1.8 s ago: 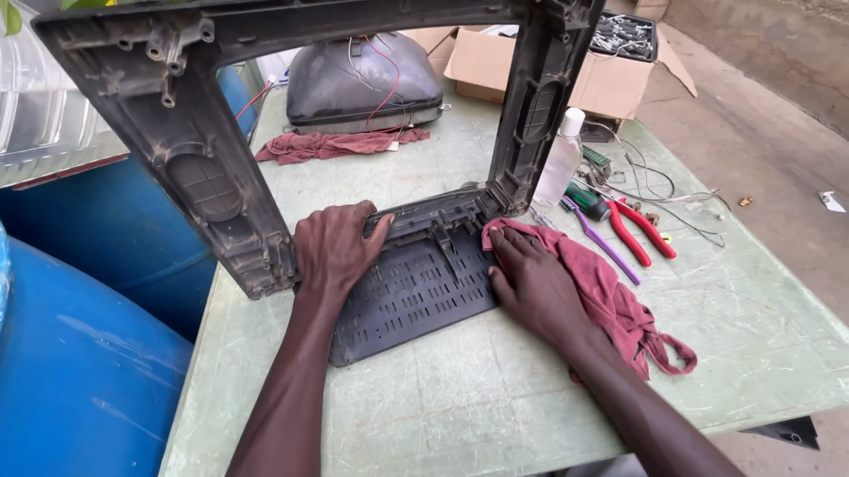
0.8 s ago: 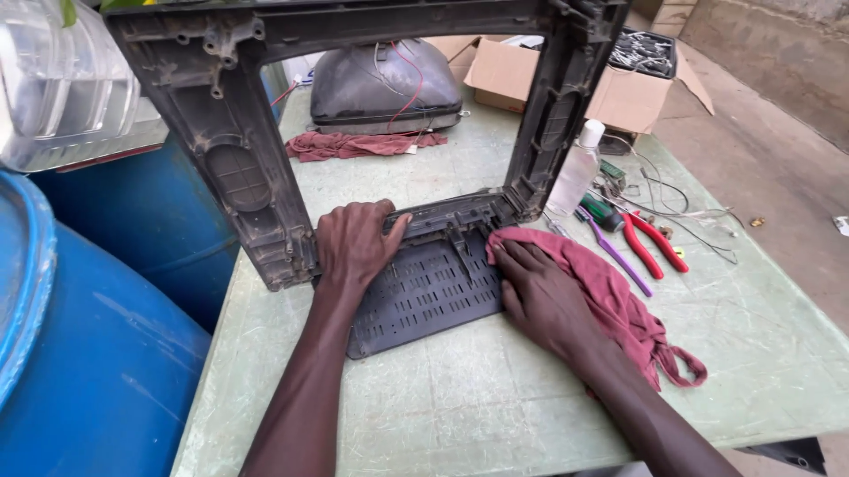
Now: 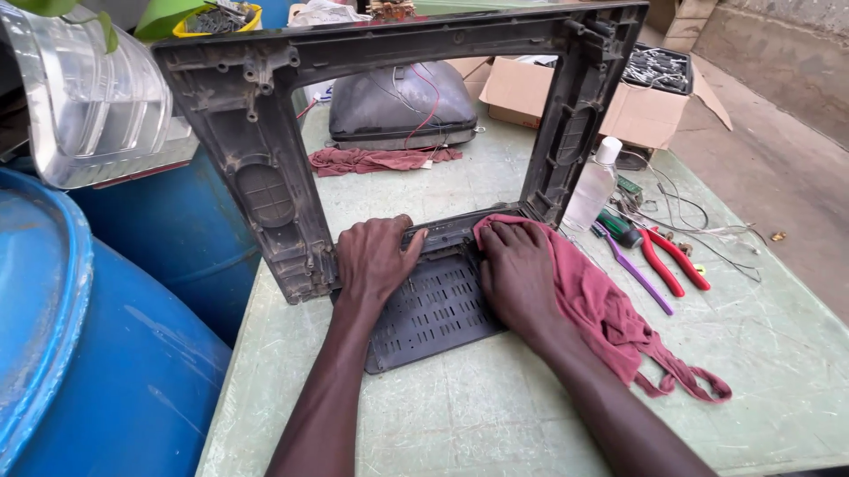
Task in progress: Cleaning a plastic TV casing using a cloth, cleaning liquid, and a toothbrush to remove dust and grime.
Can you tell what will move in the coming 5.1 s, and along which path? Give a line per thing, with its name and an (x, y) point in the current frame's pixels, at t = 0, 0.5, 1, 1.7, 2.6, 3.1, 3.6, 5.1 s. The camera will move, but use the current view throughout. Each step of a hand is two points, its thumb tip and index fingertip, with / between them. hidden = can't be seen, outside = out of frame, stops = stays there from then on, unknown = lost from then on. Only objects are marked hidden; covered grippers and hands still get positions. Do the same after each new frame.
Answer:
dark pink cloth with straps: (590, 298) (589, 302) (584, 301) (580, 302) (549, 305) (549, 303) (533, 301) (500, 310)
black plastic TV casing: (432, 238) (435, 240) (433, 237) (428, 239) (421, 233) (413, 231) (415, 233) (406, 243)
left hand: (418, 232)/(405, 234) (421, 234)/(406, 238) (417, 236)/(403, 242) (413, 231)/(401, 236) (401, 214)/(395, 256) (399, 209)/(397, 256) (389, 196)/(407, 183) (266, 173)/(272, 173)
right hand: (486, 256)/(476, 234) (491, 275)/(474, 234) (486, 272)/(473, 233) (475, 242)/(458, 217) (443, 290)/(418, 262) (443, 284)/(417, 253) (421, 284)/(392, 254) (375, 320)/(341, 266)

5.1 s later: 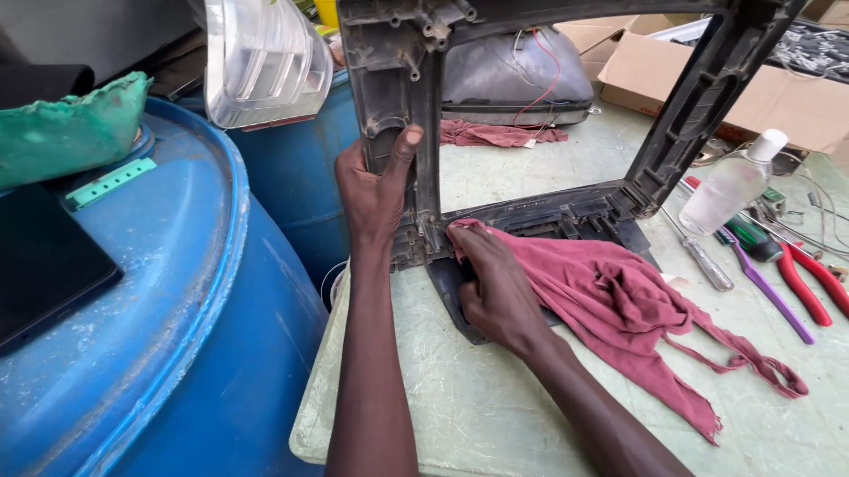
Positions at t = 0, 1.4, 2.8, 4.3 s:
dark pink cloth with straps: (617, 298) (592, 296) (599, 305) (611, 301)
left hand: (407, 128)/(406, 129) (411, 132)/(410, 128) (415, 123)/(418, 144) (401, 137)/(404, 158)
right hand: (478, 289)/(451, 230) (487, 295)/(456, 241) (587, 246)/(566, 218) (626, 252)/(621, 223)

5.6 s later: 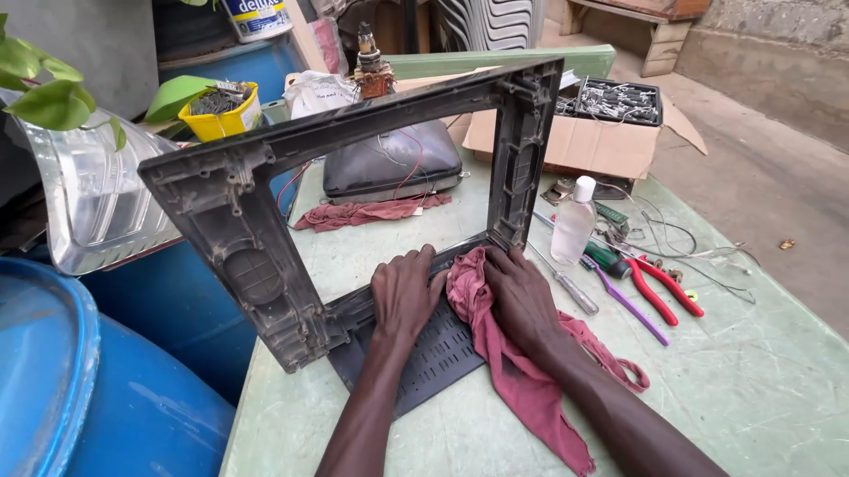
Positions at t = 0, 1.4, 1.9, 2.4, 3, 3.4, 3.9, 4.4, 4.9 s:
dark pink cloth with straps: (501, 338) (600, 339) (533, 357) (538, 356) (518, 248) (515, 258) (502, 294) (501, 292) (521, 318)
black plastic TV casing: (405, 281) (404, 291) stops
left hand: (446, 280)/(429, 268) (518, 321)/(523, 310) (506, 308)/(502, 314) (535, 324)/(542, 308) (455, 286)/(441, 261) stops
right hand: (493, 285)/(488, 281) (638, 298)/(627, 290) (542, 334)/(529, 309) (536, 298)/(534, 288) (523, 197)/(510, 163) (506, 226)/(498, 206) (489, 240)/(500, 185) (492, 269)/(492, 215) (514, 281)/(507, 242)

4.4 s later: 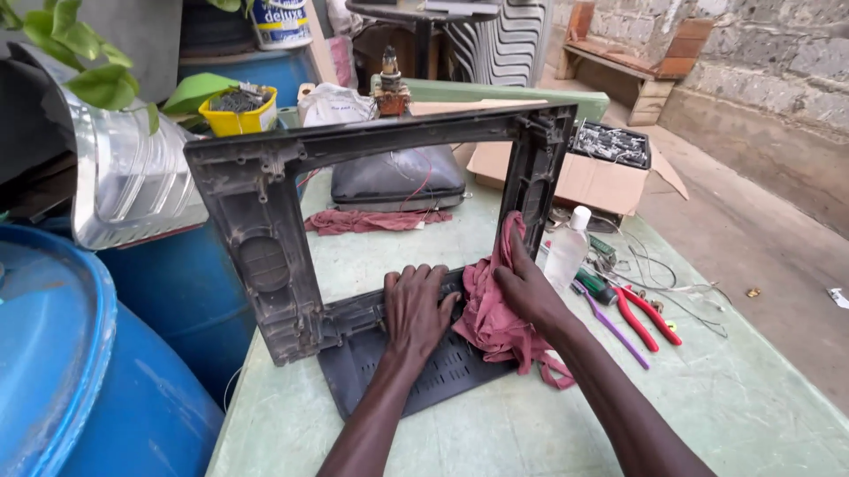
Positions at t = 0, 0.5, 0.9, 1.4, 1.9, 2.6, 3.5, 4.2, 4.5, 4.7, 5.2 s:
dark pink cloth with straps: (499, 307) (513, 336) (503, 337) (527, 367) (523, 331) (529, 333) (530, 339) (525, 344) (520, 341) (512, 340) (507, 342)
right hand: (492, 285)/(495, 235) (510, 299)/(505, 262) (489, 307)/(491, 272) (517, 324)/(504, 289) (531, 300)/(515, 258) (551, 290)/(533, 267) (544, 306)/(526, 282) (538, 297)/(521, 282) (520, 292)/(509, 282) (523, 288)/(529, 285) (509, 289)/(505, 283)

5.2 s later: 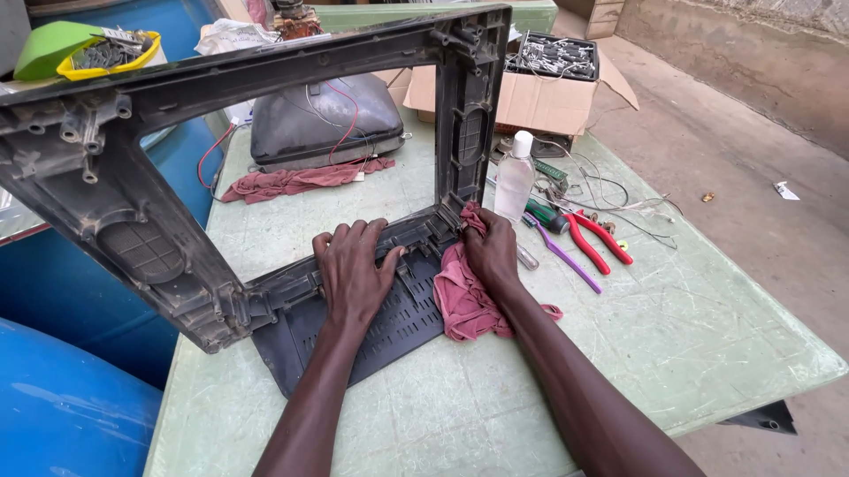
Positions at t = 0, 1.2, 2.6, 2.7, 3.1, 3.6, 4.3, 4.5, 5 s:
dark pink cloth with straps: (464, 285) (479, 280) (468, 278) (463, 279) (476, 284) (456, 265) (458, 183) (444, 221) (437, 244)
right hand: (461, 229)/(457, 224) (490, 230)/(489, 234) (456, 227)/(448, 211) (460, 240)/(450, 220) (473, 248)/(460, 230) (455, 258)/(443, 229) (462, 165)/(459, 107) (442, 202)/(442, 154) (430, 197)/(448, 146)

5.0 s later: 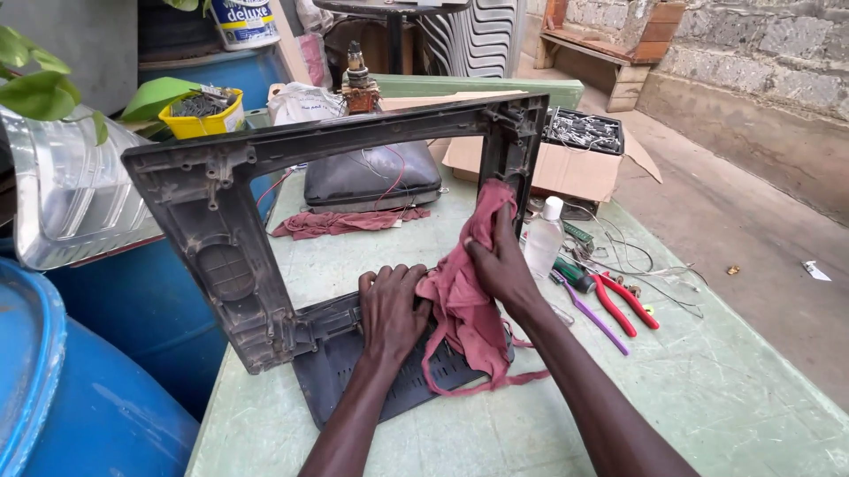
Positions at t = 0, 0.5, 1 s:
dark pink cloth with straps: (467, 289) (481, 258) (371, 242)
black plastic TV casing: (382, 302) (383, 301) (361, 307)
right hand: (464, 245)/(483, 201) (477, 213)/(504, 151) (370, 207)/(377, 150)

